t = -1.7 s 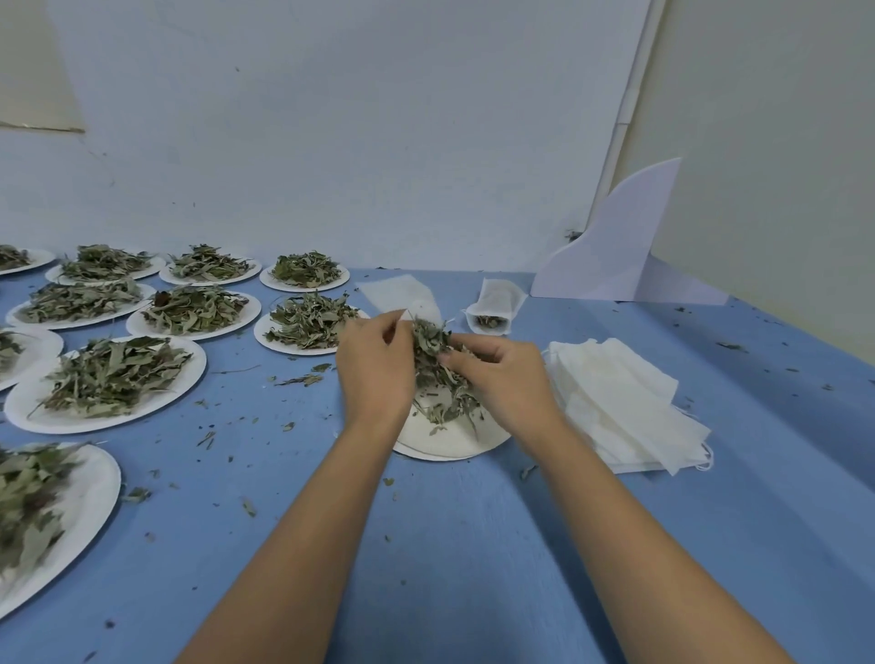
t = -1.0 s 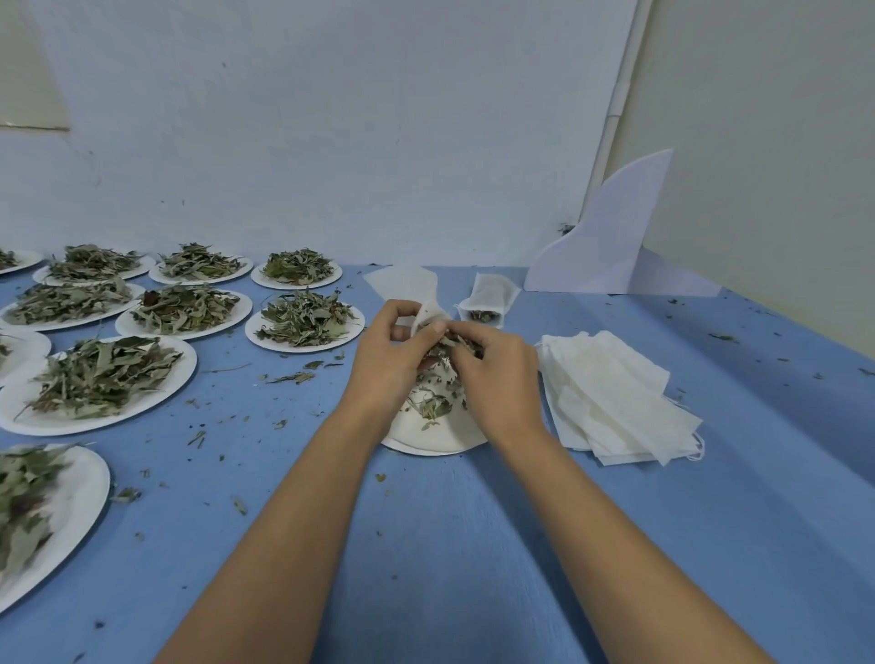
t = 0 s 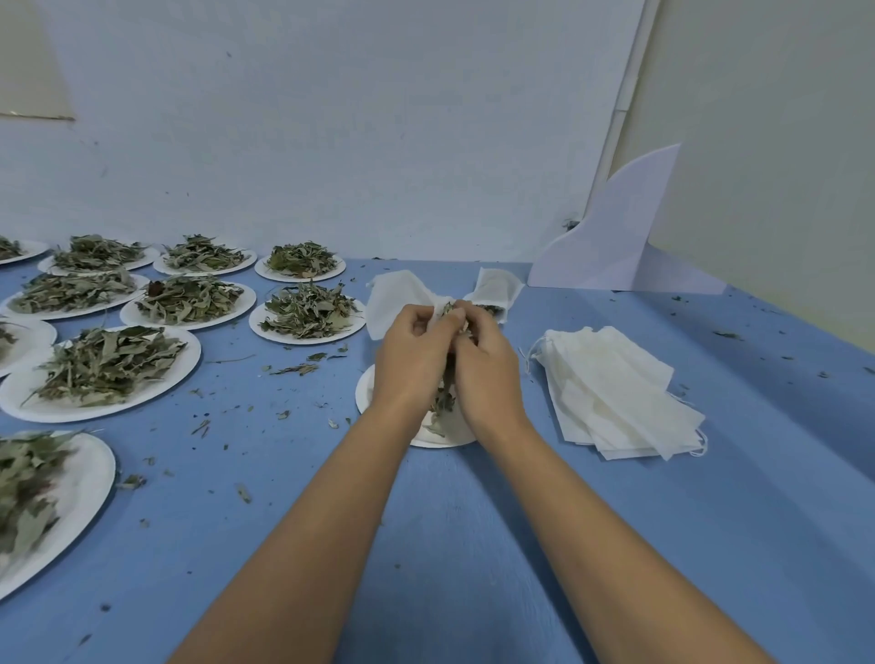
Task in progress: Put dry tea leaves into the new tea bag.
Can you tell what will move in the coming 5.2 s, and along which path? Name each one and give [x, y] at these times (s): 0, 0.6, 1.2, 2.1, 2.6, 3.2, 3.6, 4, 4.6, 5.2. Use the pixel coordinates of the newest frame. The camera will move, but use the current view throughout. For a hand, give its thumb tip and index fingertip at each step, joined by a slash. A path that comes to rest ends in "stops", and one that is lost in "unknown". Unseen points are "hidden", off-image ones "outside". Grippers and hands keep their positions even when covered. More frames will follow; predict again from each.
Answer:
white drawstring tea bag: [402, 297] [390, 295] [404, 297] [417, 292] [430, 283] [456, 273] [446, 280] [437, 287] [453, 293] [440, 298]
bunch of dry green tea leaves: [448, 359] [443, 360] [439, 363] [440, 367] [430, 369] [447, 359] [444, 365] [435, 370] [439, 390] [439, 390]
left hand: [457, 307]/[452, 315] [452, 325]/[430, 324] [436, 341]/[417, 339] [438, 338]/[425, 336] [406, 314]/[405, 317] [457, 340]/[434, 301] [454, 336]/[430, 312] [428, 332]/[420, 321] [422, 327]/[432, 323] [420, 325]/[408, 324]
right hand: [449, 332]/[443, 303] [465, 333]/[444, 303] [474, 312]/[467, 288] [470, 318]/[458, 315] [436, 332]/[423, 328] [475, 313]/[466, 307] [461, 317]/[451, 313] [465, 321]/[454, 319] [457, 334]/[446, 330] [446, 342]/[436, 338]

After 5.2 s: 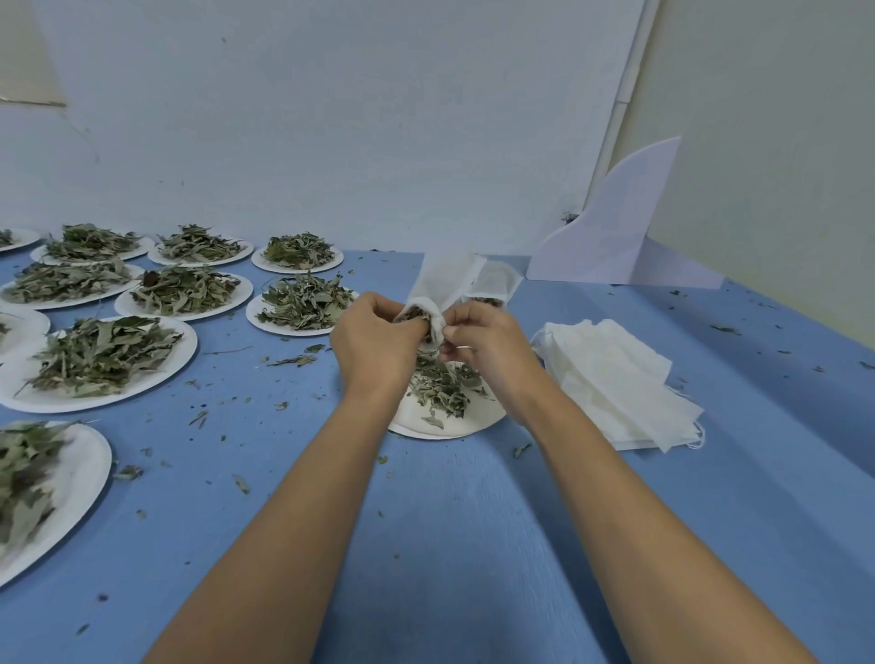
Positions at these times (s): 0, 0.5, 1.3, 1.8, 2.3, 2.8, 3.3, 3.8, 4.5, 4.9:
white drawstring tea bag: [440, 289] [440, 287] [412, 299] [446, 292] [426, 298] [427, 300] [369, 277] [346, 280] [355, 289] [358, 291]
bunch of dry green tea leaves: [443, 385] [443, 385] [443, 385] [443, 385] [443, 385] [443, 385] [417, 366] [392, 366] [430, 387] [424, 384]
left hand: [419, 317]/[407, 315] [422, 304]/[414, 293] [381, 309]/[385, 297] [430, 301]/[400, 280] [386, 286]/[389, 271] [406, 275]/[406, 280] [320, 255]/[319, 259] [295, 265]/[294, 268] [304, 270]/[303, 273] [309, 275]/[306, 279]
right hand: [446, 334]/[435, 330] [455, 320]/[445, 315] [421, 332]/[411, 324] [482, 293]/[472, 283] [456, 302]/[454, 293] [457, 285]/[444, 271] [394, 405]/[428, 318] [357, 383]/[367, 340] [397, 349]/[399, 319] [441, 389]/[407, 359]

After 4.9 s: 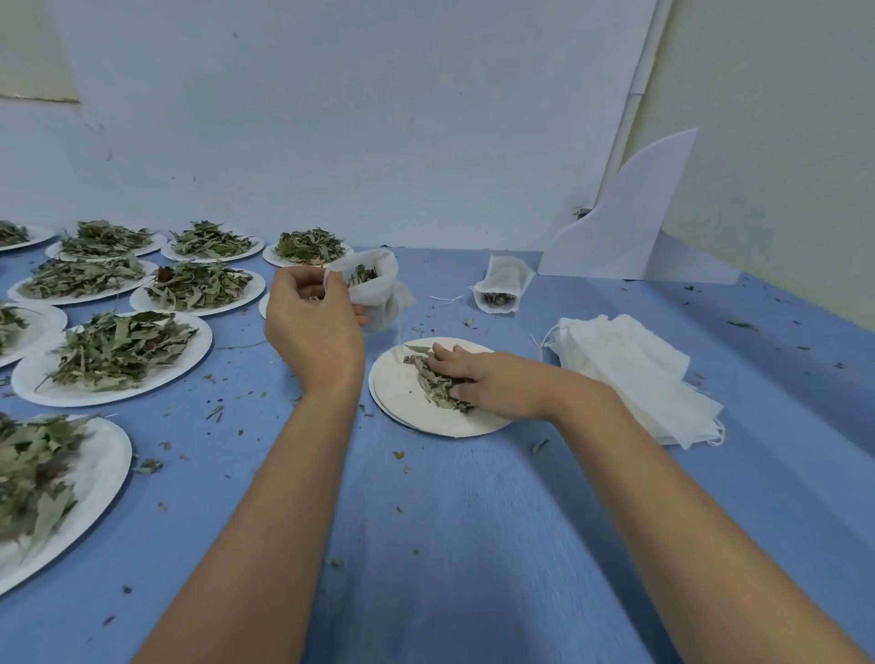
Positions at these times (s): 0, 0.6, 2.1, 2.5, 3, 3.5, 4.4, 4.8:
white drawstring tea bag: [373, 286] [378, 290] [425, 290] [413, 291] [395, 280] [392, 291] [424, 324] [460, 311]
bunch of dry green tea leaves: [440, 379] [435, 376] [488, 340] [472, 337] [455, 310] [434, 312] [448, 381] [448, 381]
left hand: [325, 270]/[322, 274] [328, 272]/[327, 275] [461, 336]/[475, 326] [474, 340]/[461, 325] [465, 320]/[446, 314] [428, 318]/[422, 323] [403, 315]/[400, 314] [447, 323]/[452, 300]
right hand: [456, 385]/[421, 354] [468, 367]/[432, 359] [489, 324]/[479, 311] [466, 325]/[457, 305] [465, 303]/[447, 296] [456, 302]/[432, 305] [444, 327]/[444, 328] [480, 307]/[476, 311]

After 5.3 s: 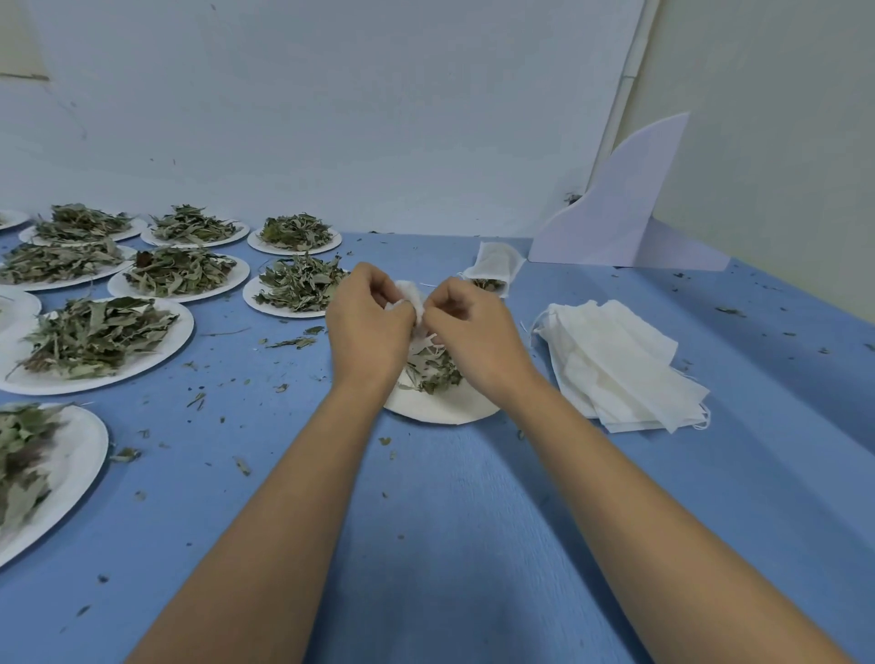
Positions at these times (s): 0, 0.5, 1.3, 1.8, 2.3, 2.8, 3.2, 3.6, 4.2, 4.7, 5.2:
white drawstring tea bag: [412, 304] [419, 303] [380, 271] [370, 250] [369, 265] [359, 272] [360, 274] [358, 278] [362, 282] [375, 291] [398, 301]
bunch of dry green tea leaves: [433, 368] [433, 368] [419, 375] [433, 375] [440, 372] [447, 368] [421, 359] hidden hidden hidden [448, 332]
left hand: [393, 307]/[394, 297] [392, 285]/[394, 277] [334, 262]/[333, 252] [321, 243]/[319, 230] [319, 252]/[316, 240] [310, 265]/[311, 249] [314, 268]/[316, 255] [312, 269]/[311, 257] [313, 271]/[313, 261] [332, 279]/[333, 266] [368, 276]/[370, 273]
right hand: [425, 316]/[426, 321] [463, 292]/[453, 288] [396, 345]/[410, 301] [438, 335]/[434, 323] [409, 360]/[395, 349] [441, 358]/[466, 343] [435, 360]/[434, 338] [411, 365]/[397, 354] [423, 363]/[425, 379] [440, 362]/[416, 363] [436, 329]/[431, 309]

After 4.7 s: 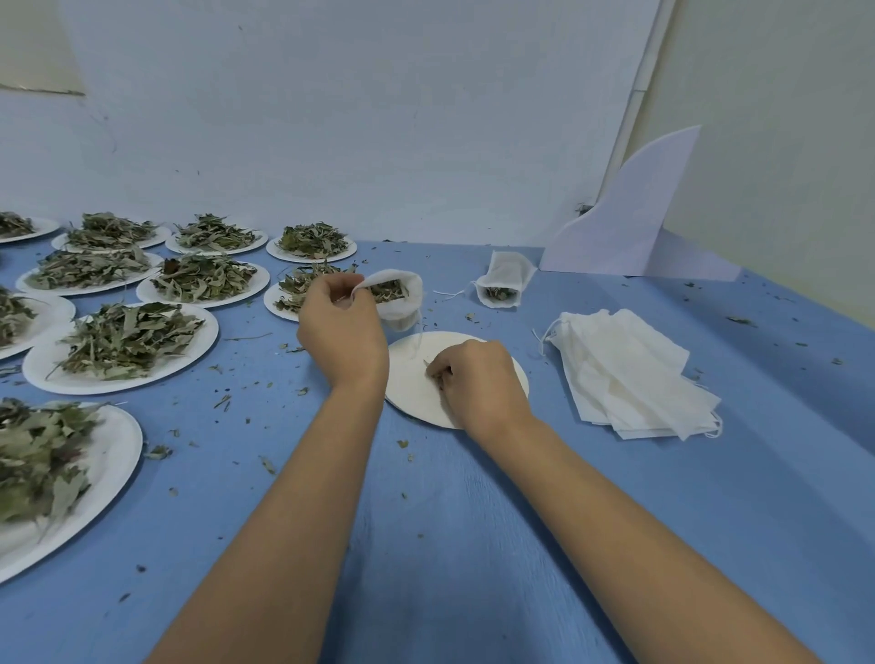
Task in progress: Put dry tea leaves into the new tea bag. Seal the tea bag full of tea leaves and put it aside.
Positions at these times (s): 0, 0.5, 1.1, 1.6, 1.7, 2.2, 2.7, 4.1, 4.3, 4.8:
white drawstring tea bag: [394, 298] [416, 308] [444, 307] [434, 307] [430, 305] [433, 307] [437, 304] [451, 303] [446, 307] [439, 309]
bunch of dry green tea leaves: hidden [466, 339] [494, 335] [476, 332] [475, 331] [461, 316] [447, 300] [454, 295] [447, 298] [439, 300]
left hand: [353, 287]/[354, 275] [388, 284]/[389, 281] [477, 314]/[479, 312] [482, 327]/[468, 316] [476, 321]/[462, 316] [479, 322]/[469, 322] [457, 304]/[433, 308] [467, 303]/[438, 302] [460, 303]/[432, 302] [434, 306]/[422, 309]
right hand: [455, 368]/[431, 369] [453, 335]/[449, 316] [480, 323]/[477, 303] [470, 320]/[466, 298] [465, 314]/[463, 295] [472, 302]/[491, 291] [475, 295]/[464, 274] [475, 302]/[457, 304] [479, 295]/[452, 297] [459, 293]/[453, 299]

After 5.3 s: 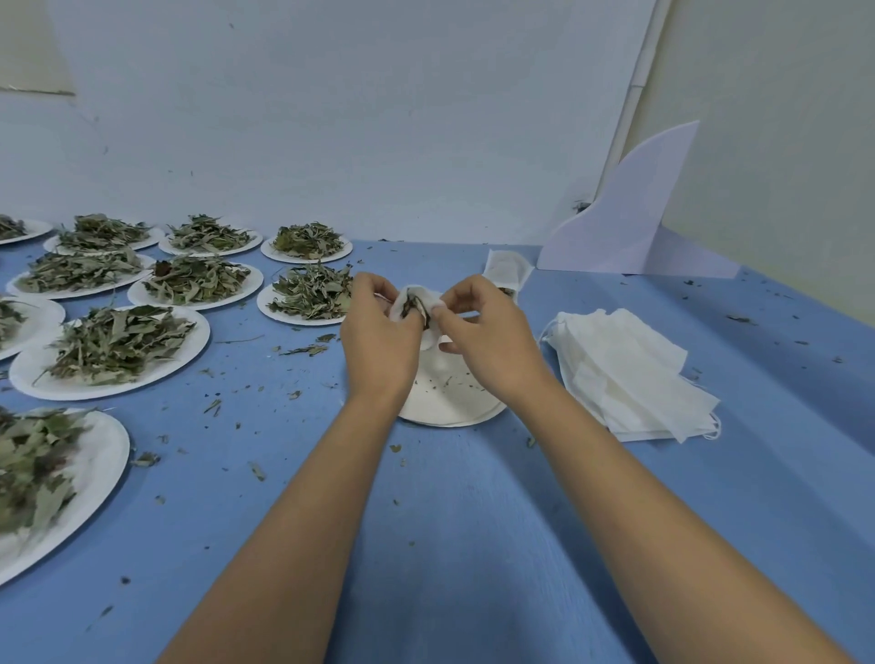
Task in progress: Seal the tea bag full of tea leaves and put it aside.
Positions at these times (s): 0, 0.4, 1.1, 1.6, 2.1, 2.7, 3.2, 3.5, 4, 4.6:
white drawstring tea bag: [417, 314] [437, 313] [426, 326] [414, 307] [439, 312] [433, 309] [439, 315] [445, 310] [446, 285] [472, 261]
bunch of dry green tea leaves: [416, 308] [440, 313] [426, 323] [413, 302] [442, 311] [432, 305] [440, 311] [445, 314] [443, 301] hidden
left hand: [413, 302]/[401, 294] [445, 300]/[426, 297] [428, 307]/[409, 313] [402, 287]/[384, 287] [431, 299]/[429, 294] [416, 307]/[411, 293] [430, 311]/[419, 299] [413, 305]/[412, 282] [412, 294]/[427, 259] [444, 273]/[450, 251]
right hand: [431, 299]/[436, 306] [450, 300]/[451, 304] [439, 327]/[440, 310] [390, 393]/[398, 383] [445, 307]/[443, 307] [478, 294]/[465, 273] [451, 319]/[459, 309] [479, 307]/[477, 286] [486, 296]/[460, 263] [465, 281]/[468, 264]

